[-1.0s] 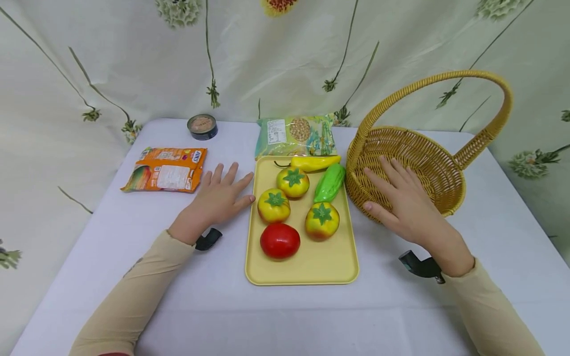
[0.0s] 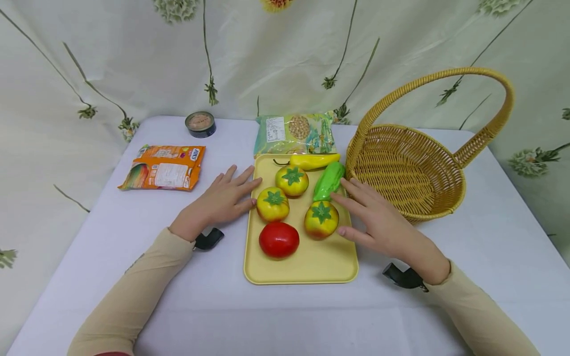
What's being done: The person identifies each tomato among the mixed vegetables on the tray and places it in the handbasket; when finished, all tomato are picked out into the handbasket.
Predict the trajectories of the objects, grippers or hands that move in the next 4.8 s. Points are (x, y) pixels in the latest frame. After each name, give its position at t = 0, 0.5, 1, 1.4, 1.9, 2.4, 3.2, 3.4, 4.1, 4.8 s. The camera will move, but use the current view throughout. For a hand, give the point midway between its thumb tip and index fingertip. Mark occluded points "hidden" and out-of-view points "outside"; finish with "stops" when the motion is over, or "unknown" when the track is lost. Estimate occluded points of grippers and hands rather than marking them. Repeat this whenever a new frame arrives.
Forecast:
yellow-red tomato with green calyx: (322, 220) (322, 220) (322, 220) (321, 221) (322, 227) (322, 229) (322, 234) (322, 234) (323, 234) (332, 221)
right hand: (322, 213) (315, 220) (311, 220) (309, 220) (308, 225) (312, 222) (308, 232) (307, 233) (307, 234) (317, 223)

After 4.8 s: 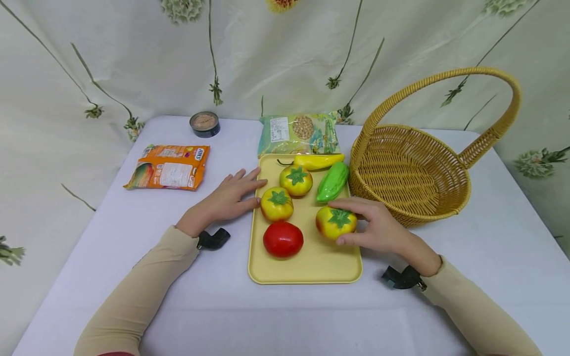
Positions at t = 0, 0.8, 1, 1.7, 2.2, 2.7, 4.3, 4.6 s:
yellow-red tomato with green calyx: (336, 222) (374, 189) (386, 179) (393, 170) (390, 173) (387, 179) (381, 180) (381, 180)
right hand: (321, 223) (359, 190) (370, 179) (379, 167) (375, 170) (372, 177) stops

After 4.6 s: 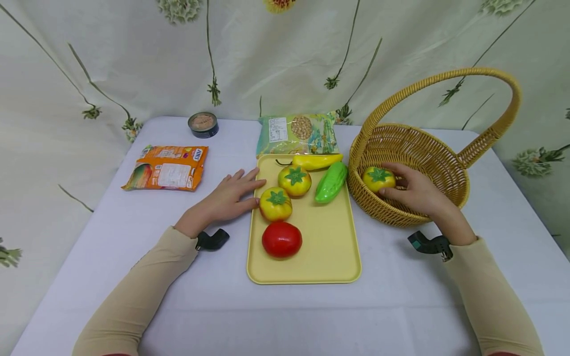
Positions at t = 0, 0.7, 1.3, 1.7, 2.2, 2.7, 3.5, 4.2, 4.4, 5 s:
right hand: (367, 177) (368, 173) (375, 156) (372, 159) (337, 181) (311, 197) (284, 220) (272, 242) stops

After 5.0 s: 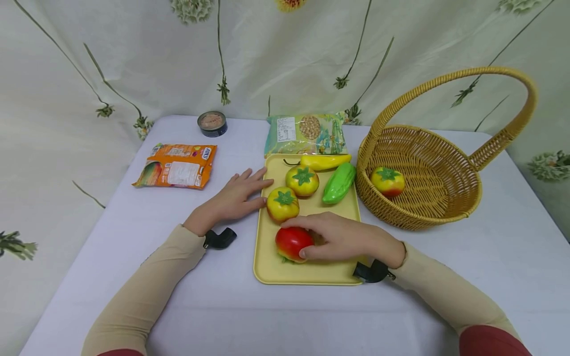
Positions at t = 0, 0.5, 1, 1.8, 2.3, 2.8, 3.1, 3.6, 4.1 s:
yellow-red tomato with green calyx: (295, 243) (303, 243) (310, 234) (313, 240) (313, 243) (313, 246) (312, 246) (314, 244) (330, 226)
right hand: (279, 241) (292, 242) (304, 229) (292, 241) (295, 244) (295, 247) (292, 248) (294, 244) (311, 227)

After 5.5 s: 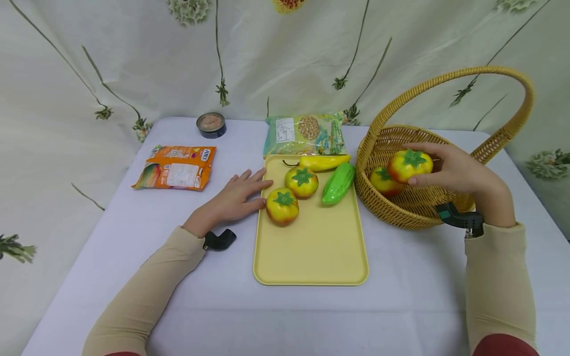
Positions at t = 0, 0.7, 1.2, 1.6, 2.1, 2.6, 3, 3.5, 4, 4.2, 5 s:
yellow-red tomato with green calyx: (411, 166) (420, 159) (417, 167) (416, 172) (417, 172) stops
right hand: (393, 164) (404, 154) (401, 163) (400, 169) (403, 168) (408, 165) (408, 162) (409, 161) (412, 156) (413, 155) (390, 162)

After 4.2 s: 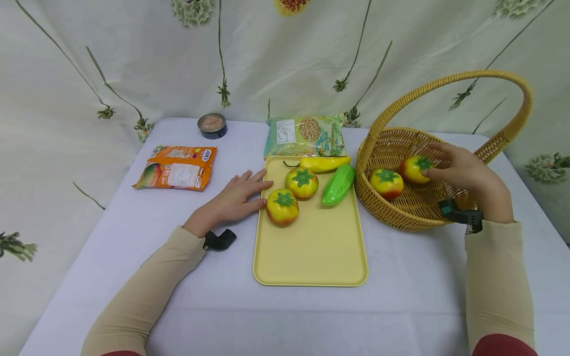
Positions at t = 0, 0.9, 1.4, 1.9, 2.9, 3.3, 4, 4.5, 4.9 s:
right hand: (413, 157) (390, 164) (362, 184) (322, 194) (294, 179) (287, 178) stops

